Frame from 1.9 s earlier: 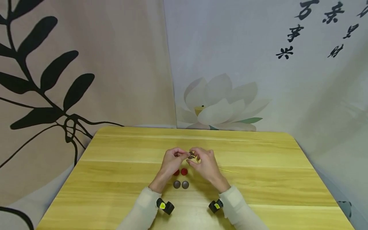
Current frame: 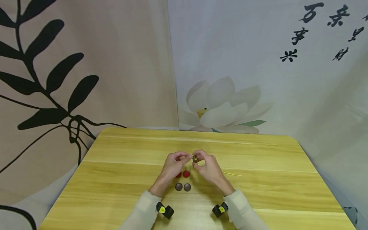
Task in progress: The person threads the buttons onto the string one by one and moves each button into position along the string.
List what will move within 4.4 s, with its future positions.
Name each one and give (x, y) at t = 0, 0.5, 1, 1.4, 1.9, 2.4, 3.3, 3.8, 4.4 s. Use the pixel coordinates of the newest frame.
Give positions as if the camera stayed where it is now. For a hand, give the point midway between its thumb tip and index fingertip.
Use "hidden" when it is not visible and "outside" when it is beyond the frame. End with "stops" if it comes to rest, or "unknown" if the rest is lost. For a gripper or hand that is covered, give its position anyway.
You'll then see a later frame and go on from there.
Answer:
gray-brown button: (195, 158) (195, 159) (195, 159) (195, 159) (195, 159) (196, 160) (198, 162) (200, 164) (203, 167)
right hand: (189, 160) (189, 160) (189, 160) (190, 160) (190, 161) (191, 162) (194, 162) (196, 164) (199, 167)

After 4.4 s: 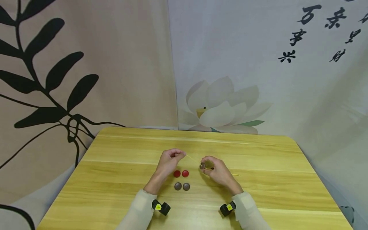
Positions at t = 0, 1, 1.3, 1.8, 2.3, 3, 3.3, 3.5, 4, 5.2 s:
gray-brown button: (202, 166) (209, 170) stops
yellow string: (200, 164) (202, 165) (202, 165) (202, 166) (202, 166) (202, 165) (202, 165) (200, 163) (196, 163) (195, 158)
right hand: (198, 167) (205, 171) (205, 172) (206, 172) (206, 172) (205, 171) (202, 164) (197, 160) (188, 158) (191, 158)

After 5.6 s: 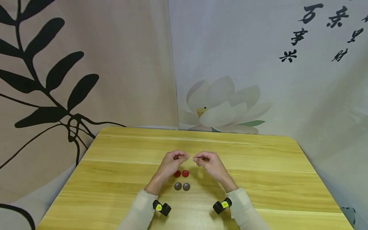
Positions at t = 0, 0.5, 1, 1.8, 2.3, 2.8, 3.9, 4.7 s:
red button: (177, 174) (177, 174) (177, 174) (177, 174) (177, 174) (177, 173) (178, 171) (180, 166)
yellow string: (195, 159) (204, 169) (205, 170) (210, 175) (211, 175) (211, 176) (210, 176) (208, 172)
left hand: (184, 157) (180, 162) (175, 167) (175, 170) (174, 171) (174, 172) (173, 170) (174, 165)
right hand: (191, 159) (195, 158) (202, 159) (204, 160) (205, 159) (205, 160) (204, 159) (200, 158)

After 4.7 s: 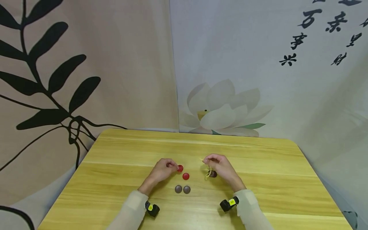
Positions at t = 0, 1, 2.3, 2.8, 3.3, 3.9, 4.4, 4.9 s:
red button: (180, 169) (186, 160) (191, 160) stops
yellow string: (208, 175) (207, 171) (204, 172) (204, 173) (202, 172) (203, 170) (204, 165) (204, 165)
left hand: (175, 168) (180, 161) (186, 160) stops
right hand: (201, 161) (198, 160) (195, 163) (193, 163) (192, 163) stops

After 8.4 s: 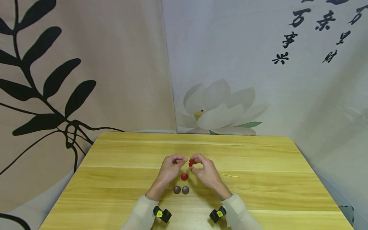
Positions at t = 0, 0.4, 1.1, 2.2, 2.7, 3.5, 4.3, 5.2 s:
red button: (191, 163) (192, 162) (193, 163) (196, 164) (199, 167) (203, 170) (207, 172) (206, 171)
right hand: (187, 164) (187, 163) (188, 164) (192, 165) (195, 167) (199, 172) (202, 173) (202, 173)

